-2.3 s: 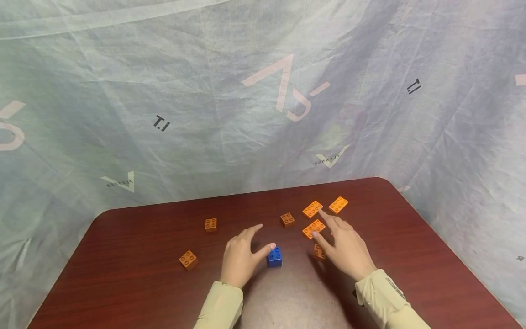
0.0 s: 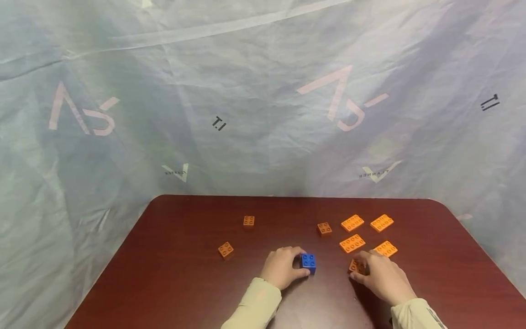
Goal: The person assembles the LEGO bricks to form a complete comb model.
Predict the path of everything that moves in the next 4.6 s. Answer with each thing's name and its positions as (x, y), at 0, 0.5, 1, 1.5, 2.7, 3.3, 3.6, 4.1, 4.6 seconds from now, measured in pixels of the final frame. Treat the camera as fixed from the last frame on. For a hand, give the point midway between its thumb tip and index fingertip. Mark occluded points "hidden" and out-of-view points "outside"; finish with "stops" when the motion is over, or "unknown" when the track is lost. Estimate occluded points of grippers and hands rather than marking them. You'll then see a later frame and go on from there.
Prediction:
brown 2x2 brick: (356, 267) (355, 267) (353, 263) (347, 254) (328, 248) (319, 250) (313, 253) (309, 256) (308, 256)
right hand: (351, 269) (352, 269) (350, 267) (345, 257) (324, 249) (317, 252) (312, 254) (307, 257) (306, 259)

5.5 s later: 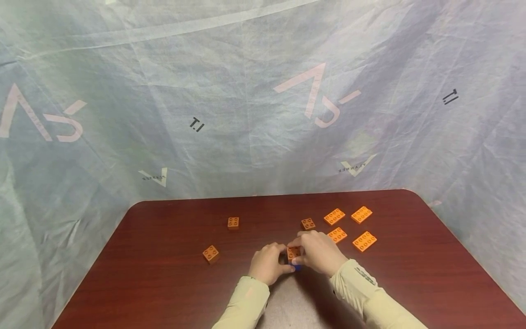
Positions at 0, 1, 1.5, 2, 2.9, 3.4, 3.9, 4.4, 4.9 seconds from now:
right hand: (292, 256) (292, 257) (292, 257) (292, 255) (297, 252) (318, 239) (345, 232) (365, 235) (369, 237)

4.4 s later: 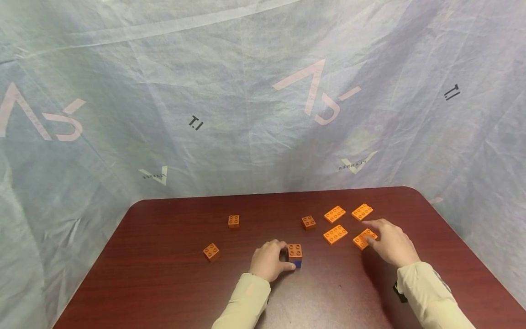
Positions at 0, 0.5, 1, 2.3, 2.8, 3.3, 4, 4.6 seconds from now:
orange 2x4 plate: (365, 239) (365, 239) (365, 238) (364, 239) (360, 232) (345, 226) (318, 233) (304, 242)
right hand: (366, 232) (369, 234) (366, 237) (367, 242) (363, 237) (347, 230) (320, 234) (306, 244)

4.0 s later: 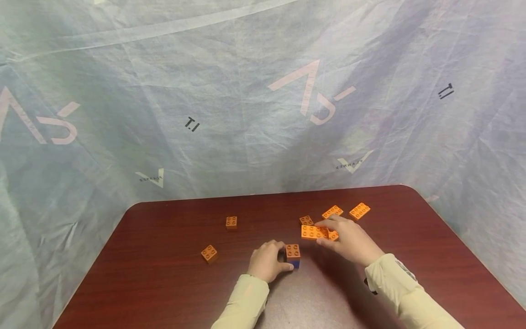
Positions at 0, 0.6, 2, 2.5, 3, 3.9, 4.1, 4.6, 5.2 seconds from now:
orange 2x4 plate: (315, 232) (301, 242) (299, 249) stops
right hand: (317, 234) (304, 243) (301, 250) stops

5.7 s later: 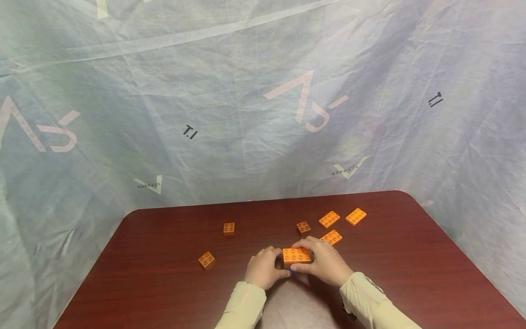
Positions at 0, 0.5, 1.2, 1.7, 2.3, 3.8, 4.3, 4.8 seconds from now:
brown 2x2 brick: (206, 260) (206, 260) (206, 260) (206, 260) hidden (209, 257) (219, 251) (236, 247)
left hand: (288, 267) (287, 267) (278, 258) (256, 247) (221, 250) (210, 259) (221, 253) (238, 249)

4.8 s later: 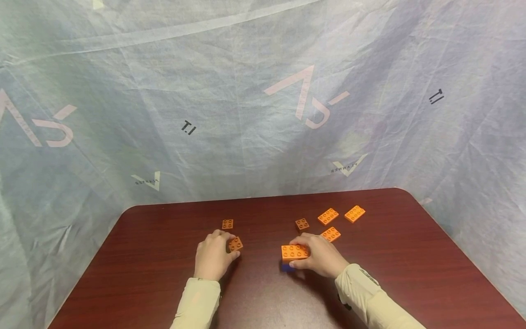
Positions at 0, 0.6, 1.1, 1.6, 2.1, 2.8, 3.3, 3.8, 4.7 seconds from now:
brown 2x2 brick: (235, 244) (255, 239) (270, 240) (281, 245) (287, 248) stops
left hand: (237, 247) (257, 241) (272, 242) (283, 247) (289, 249) (292, 251) stops

